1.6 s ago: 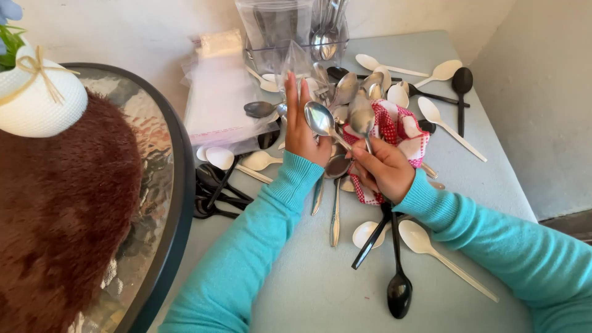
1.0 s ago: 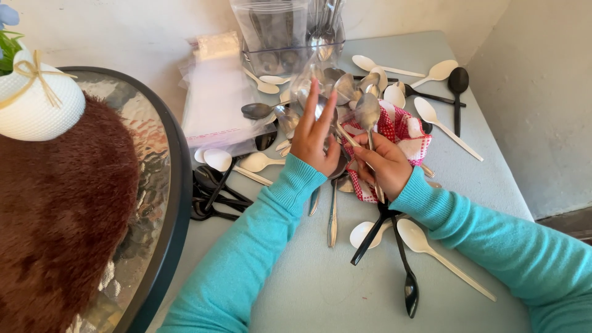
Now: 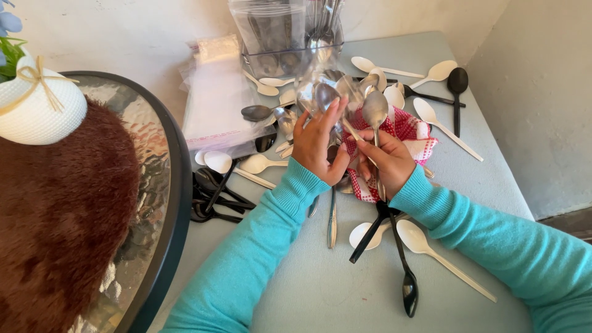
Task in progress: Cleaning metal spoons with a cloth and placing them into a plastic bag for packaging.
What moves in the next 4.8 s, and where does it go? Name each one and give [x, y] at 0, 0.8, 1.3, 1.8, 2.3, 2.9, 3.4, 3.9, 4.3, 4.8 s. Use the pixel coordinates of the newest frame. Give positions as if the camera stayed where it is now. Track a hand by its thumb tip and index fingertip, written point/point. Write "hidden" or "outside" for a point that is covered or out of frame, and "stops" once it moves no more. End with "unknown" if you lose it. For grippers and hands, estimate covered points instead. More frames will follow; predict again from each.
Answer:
clear plastic bag: [326, 88] [324, 94] [317, 99] [292, 108] [284, 112] [281, 108] [302, 104] [274, 111] [275, 109] [286, 124]
metal spoon: [342, 117] [338, 113] [340, 116] [313, 126] [311, 135] [315, 137] [333, 143] [316, 132] [319, 123] [304, 124]
metal spoon: [376, 139] [382, 139] [381, 141] [381, 141] [351, 120] [348, 138] [338, 131] [327, 120] [327, 115] [316, 119]
red and white checkered cloth: [401, 141] [406, 142] [408, 141] [407, 142] [391, 140] [389, 140] [390, 140] stops
left hand: [342, 145]/[337, 101] [351, 152]/[357, 115] [319, 117]/[327, 115] [297, 105]/[304, 110] [297, 107]/[305, 112] [298, 105]/[304, 111] [332, 120]/[331, 122] [305, 107]/[308, 114] [321, 116]/[317, 119] [357, 117]/[347, 131]
right hand: [361, 142]/[355, 136] [364, 138]/[361, 130] [364, 138]/[358, 136] [377, 130]/[359, 126] [363, 150]/[354, 126] [366, 153]/[358, 145] [360, 147]/[351, 136] [348, 164]/[352, 134] [357, 148]/[366, 134] [355, 148]/[364, 122]

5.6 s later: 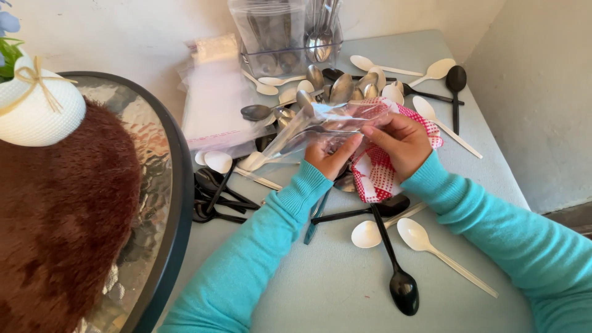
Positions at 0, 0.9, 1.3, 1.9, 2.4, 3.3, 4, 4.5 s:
clear plastic bag: [310, 128] [339, 130] [340, 134] [322, 105] [322, 86] stops
metal spoon: [282, 139] [337, 151] [340, 153] [325, 139] [324, 123] [318, 110] [316, 100] [313, 107]
metal spoon: [296, 125] [362, 128] [361, 105] [328, 129] [331, 114] [325, 104] [323, 95] [324, 102]
red and white checkered cloth: [387, 155] [373, 157] stops
left hand: [371, 135]/[363, 128] [355, 138]/[340, 94] [349, 150]/[355, 129] [327, 125]/[323, 109] [332, 132]/[328, 112] [328, 133]/[319, 103] [318, 126]/[309, 107] [319, 123]/[315, 106]
right hand: [363, 130]/[368, 126] [388, 75]/[380, 75] [368, 69]/[371, 29] [321, 80]/[325, 78] [329, 53]/[337, 50] [314, 87]/[313, 76] [323, 59]/[319, 55] [320, 50]/[325, 48]

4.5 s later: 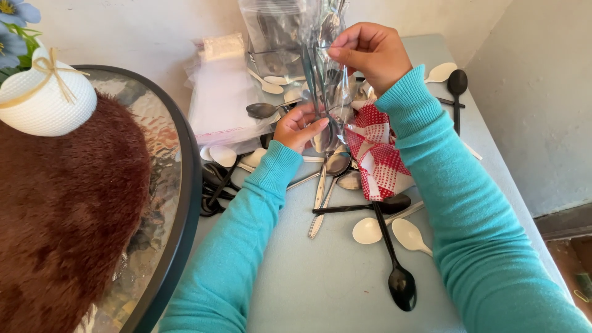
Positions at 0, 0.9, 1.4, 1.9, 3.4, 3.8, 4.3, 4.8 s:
clear plastic bag: [327, 81] [324, 81] [332, 92] [333, 100] [327, 104] [323, 102] [316, 103] [317, 101]
metal spoon: [320, 106] [322, 111] [327, 120] [327, 117] [330, 116] [328, 118] [316, 126] [317, 122]
metal spoon: [330, 102] [331, 107] [337, 116] [337, 115] [335, 114] [334, 116] [325, 124] [325, 120]
left hand: [325, 123]/[321, 106] [322, 121]/[322, 113] [318, 120]/[322, 114] [316, 119]/[321, 112] [314, 112]/[320, 103] [283, 81]/[291, 81] [279, 82]/[280, 75] [302, 95]/[286, 77]
right hand: [329, 50]/[334, 48] [363, 22]/[339, 12] [359, 36]/[350, 21] [352, 51]/[337, 42] [331, 51]/[327, 52] [323, 57]/[319, 61] [321, 61]/[318, 65] [324, 56]/[324, 70]

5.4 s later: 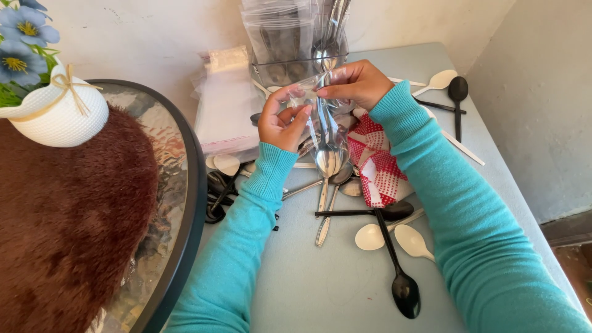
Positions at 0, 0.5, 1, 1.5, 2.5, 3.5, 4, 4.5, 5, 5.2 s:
clear plastic bag: [324, 120] [331, 108] [374, 0] [333, 20] [334, 28] [332, 24] [336, 27] [336, 28] [328, 24] [329, 26]
metal spoon: [325, 137] [333, 120] [369, 1] [333, 20] hidden hidden hidden hidden hidden hidden
metal spoon: [332, 135] [338, 120] [377, 2] [338, 20] hidden hidden hidden hidden hidden hidden
left hand: [309, 108]/[296, 89] [269, 103]/[278, 102] [335, 142]/[339, 138] stops
right hand: [320, 95]/[315, 88] [333, 76]/[334, 75] outside outside [335, 5]/outside [326, 17]/[342, 0] [339, 7]/outside [354, 10]/outside outside [347, 2]/outside

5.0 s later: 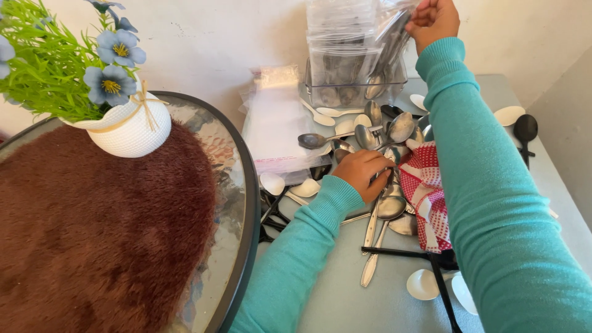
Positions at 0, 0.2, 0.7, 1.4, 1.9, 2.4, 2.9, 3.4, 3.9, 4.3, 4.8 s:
clear plastic bag: [388, 48] [389, 50] [390, 48] [395, 49] [400, 45] [401, 41] [397, 51] [391, 55] stops
right hand: [408, 24]/[419, 11] [411, 27]/[426, 16] [399, 53]/[387, 42] [394, 60]/[402, 73] [357, 100]/[382, 82] [365, 85]/[397, 82] [422, 38]/[431, 28] [403, 33]/[405, 30] [396, 42]/[399, 34] [398, 44]/[402, 45] [388, 36]/[407, 39]

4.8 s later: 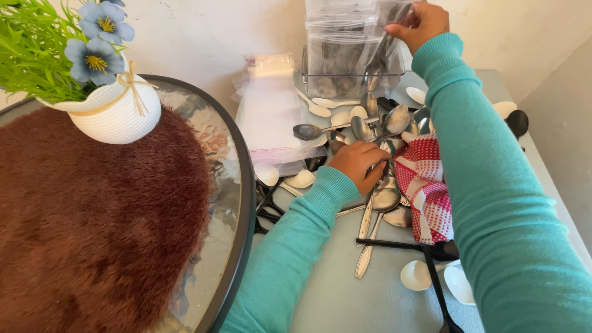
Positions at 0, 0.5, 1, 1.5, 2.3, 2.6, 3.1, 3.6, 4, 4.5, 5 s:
clear plastic bag: [385, 44] [384, 45] [383, 48] [397, 43] [386, 47] [388, 45] [386, 47] [386, 45] [393, 49] [387, 46] [393, 42]
right hand: [386, 28]/[405, 31] [387, 25]/[401, 26] [395, 23]/[406, 20] [426, 20]/[430, 27] [401, 15]/[414, 14] [394, 32]/[417, 33] [382, 44]/[389, 26] [384, 41]/[409, 32] [392, 50]/[411, 27] [399, 21]/outside [423, 16]/[436, 7]

